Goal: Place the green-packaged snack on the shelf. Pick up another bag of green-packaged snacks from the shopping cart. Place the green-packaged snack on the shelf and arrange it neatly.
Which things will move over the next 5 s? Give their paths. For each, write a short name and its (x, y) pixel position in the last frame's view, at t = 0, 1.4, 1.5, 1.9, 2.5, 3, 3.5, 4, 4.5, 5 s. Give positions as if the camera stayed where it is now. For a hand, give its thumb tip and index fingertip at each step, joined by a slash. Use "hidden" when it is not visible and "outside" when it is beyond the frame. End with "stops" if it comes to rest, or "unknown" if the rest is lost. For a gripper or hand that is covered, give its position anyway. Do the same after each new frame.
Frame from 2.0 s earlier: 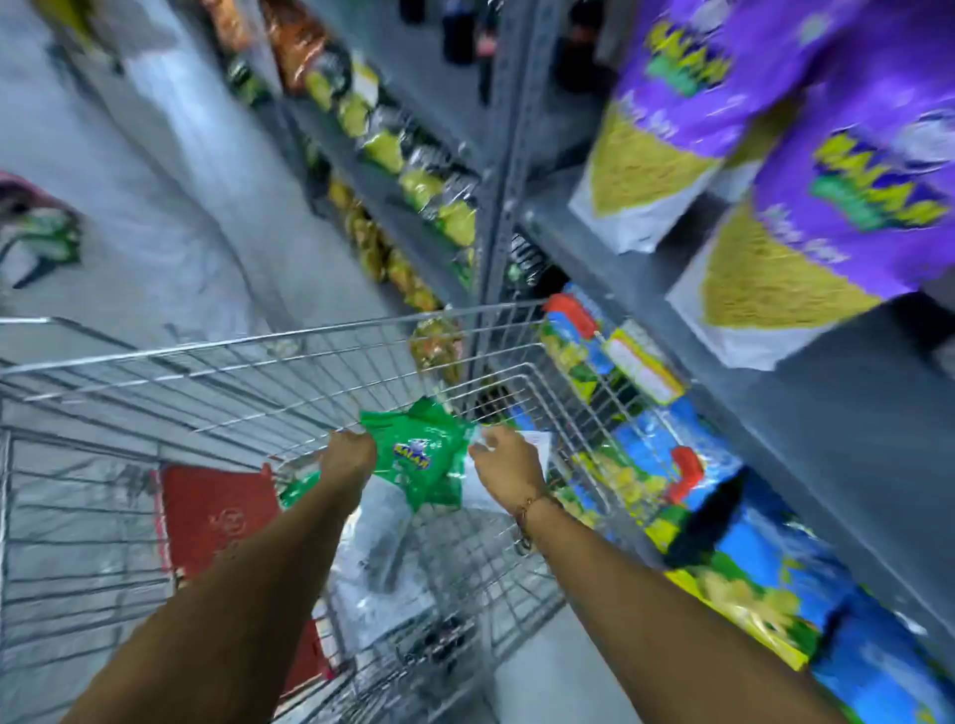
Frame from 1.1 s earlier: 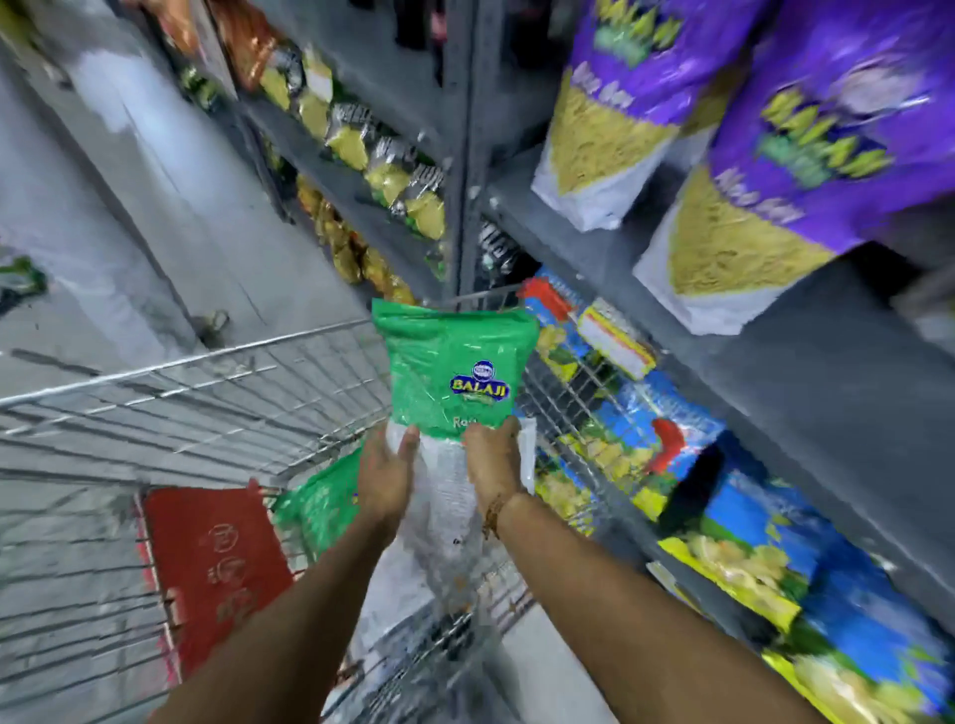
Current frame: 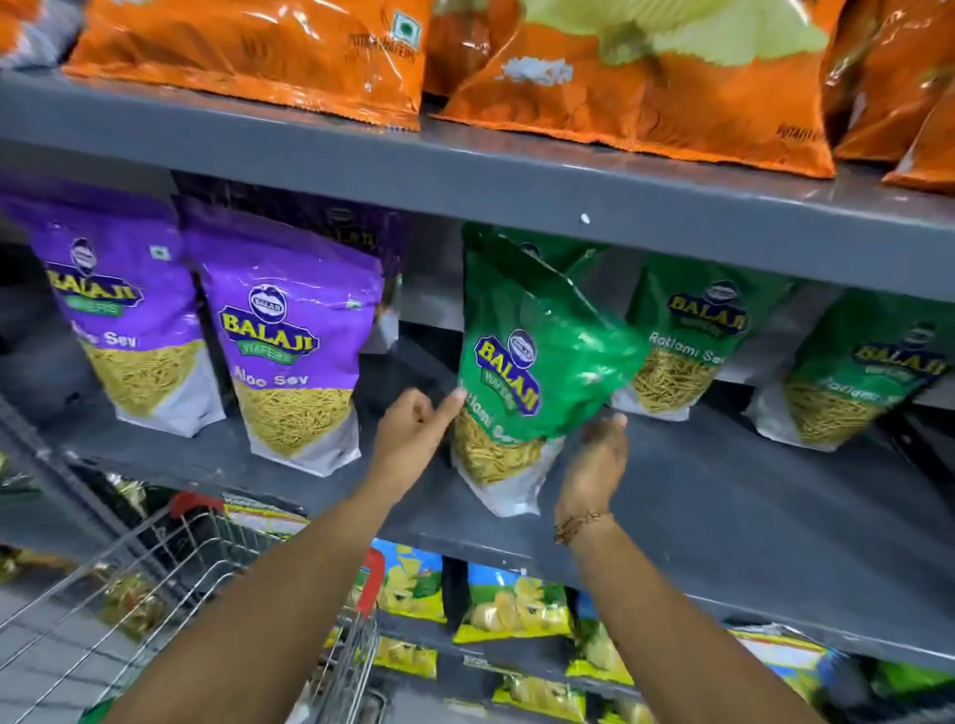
green Balaji Ratlami Sev bag: (519, 391) hidden hidden (499, 383) stops
green Balaji Ratlami Sev bag: hidden outside outside (115, 637) (724, 474) (721, 452) (748, 439) (767, 431) hidden hidden
left hand: (461, 392)/(441, 420) outside outside (117, 675)/(95, 671) (679, 495)/(653, 462) (674, 462)/(690, 483) (746, 509)/(685, 451) (747, 478)/(682, 456) outside outside
right hand: (607, 415)/(580, 411) (201, 695)/(201, 677) (209, 682)/(209, 664) (233, 591)/(226, 578) (793, 512)/(769, 499) (796, 452)/(732, 450) (837, 445)/(790, 422) (811, 480)/(751, 466) (212, 624)/(197, 647) outside

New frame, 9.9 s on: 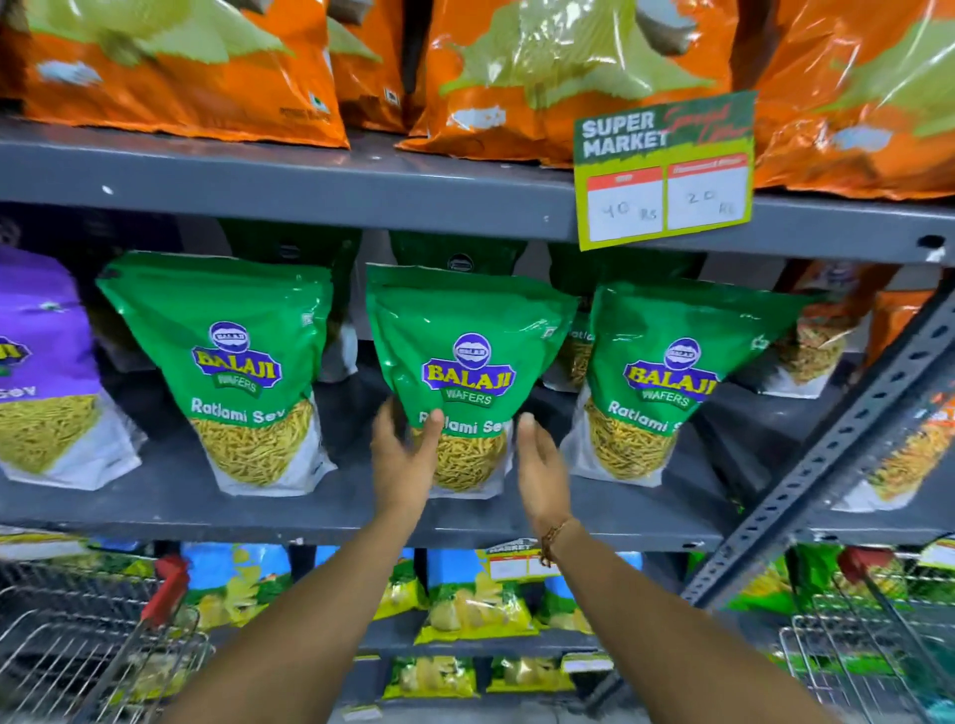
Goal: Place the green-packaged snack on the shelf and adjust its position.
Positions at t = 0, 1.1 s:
left hand: (425, 411)/(407, 420) (653, 420)/(621, 398)
right hand: (540, 419)/(519, 427) (742, 393)/(708, 395)

